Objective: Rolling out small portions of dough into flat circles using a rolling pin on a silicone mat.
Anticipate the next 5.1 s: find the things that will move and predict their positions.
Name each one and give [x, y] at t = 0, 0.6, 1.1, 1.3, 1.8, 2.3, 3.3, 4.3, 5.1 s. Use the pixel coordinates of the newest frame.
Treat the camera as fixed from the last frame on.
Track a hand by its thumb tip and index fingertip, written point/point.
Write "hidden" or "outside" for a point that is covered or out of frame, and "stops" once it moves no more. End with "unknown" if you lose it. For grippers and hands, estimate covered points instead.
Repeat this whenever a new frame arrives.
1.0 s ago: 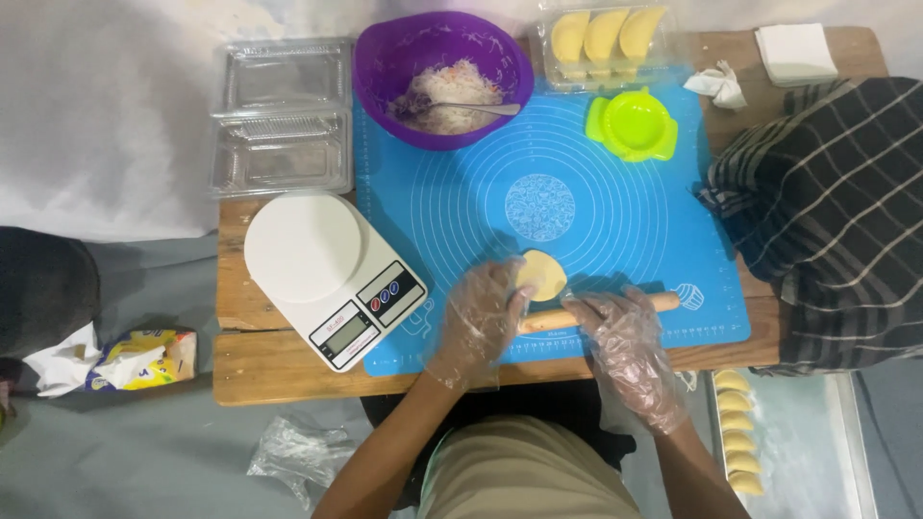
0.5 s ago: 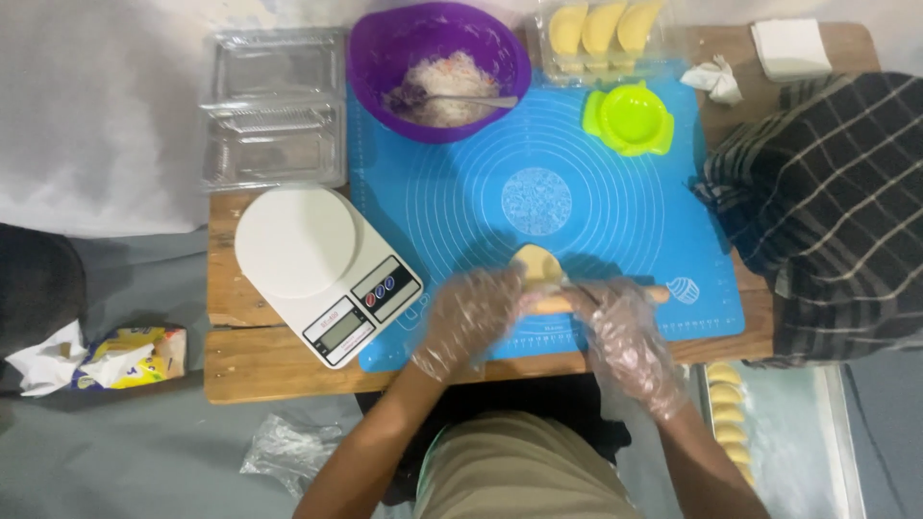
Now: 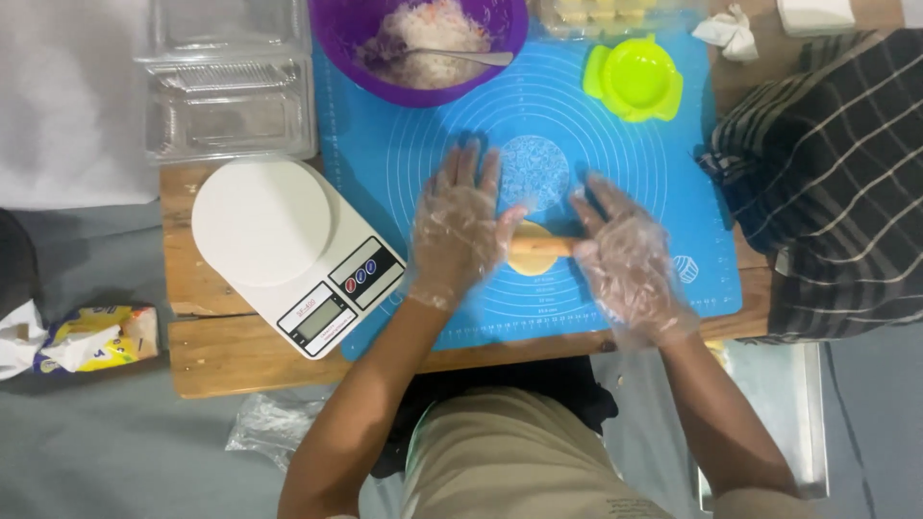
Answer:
wooden rolling pin: [552, 247] [554, 250] [562, 274] [564, 279] [571, 296] [538, 328] [586, 237] [565, 240] [560, 285]
left hand: [527, 202]/[497, 146] [522, 210]/[492, 147] [520, 249]/[484, 198] [520, 257]/[484, 209] [519, 293]/[482, 245] [536, 240]/[520, 220] [501, 219]/[490, 211] [530, 171]/[498, 112] [513, 255]/[485, 209]
right hand: [585, 238]/[572, 200] [578, 238]/[578, 239] [574, 277]/[571, 240] [570, 288]/[574, 239] [576, 312]/[573, 261] [598, 322]/[573, 297] [628, 272]/[623, 245] [585, 211]/[599, 160] [574, 287]/[578, 247]

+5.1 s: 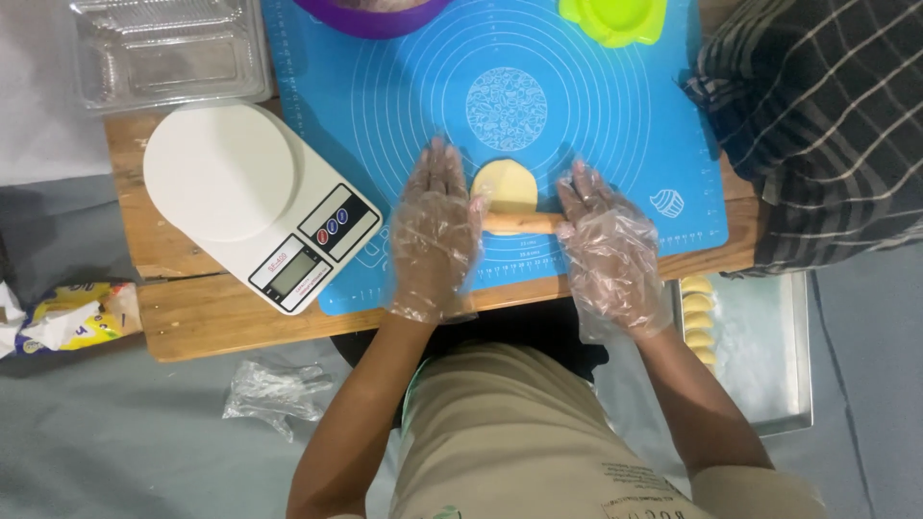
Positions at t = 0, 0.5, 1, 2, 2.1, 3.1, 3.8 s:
wooden rolling pin: [539, 223] [542, 242] [669, 173] [530, 209] [528, 198] [525, 178] [527, 195]
left hand: [487, 193]/[455, 146] [488, 232]/[463, 192] [505, 165]/[482, 167] [505, 153]/[467, 105] [507, 140]/[469, 91] [505, 107]/[464, 48] [507, 145]/[464, 82]
right hand: [555, 227]/[558, 184] [559, 246]/[558, 203] [699, 205]/[700, 180] [540, 220]/[541, 178] [541, 193]/[544, 150] [553, 141]/[562, 91] [595, 166]/[585, 117]

